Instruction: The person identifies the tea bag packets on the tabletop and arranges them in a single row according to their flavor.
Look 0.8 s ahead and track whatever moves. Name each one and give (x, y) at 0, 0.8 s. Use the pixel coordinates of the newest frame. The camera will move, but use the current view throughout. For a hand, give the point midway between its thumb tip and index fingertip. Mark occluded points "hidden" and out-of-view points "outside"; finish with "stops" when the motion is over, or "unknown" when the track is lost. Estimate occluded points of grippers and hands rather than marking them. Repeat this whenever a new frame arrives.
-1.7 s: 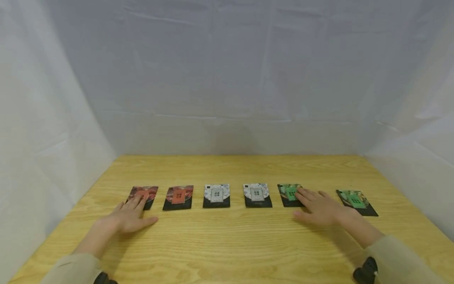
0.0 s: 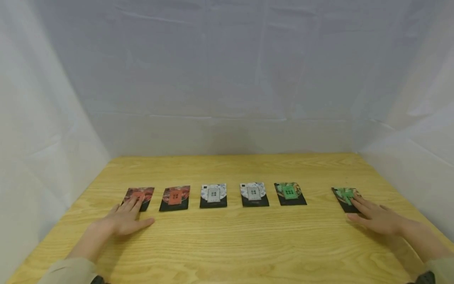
green and black tea bag packet: (350, 200) (335, 197)
right hand: (339, 206) (325, 203)

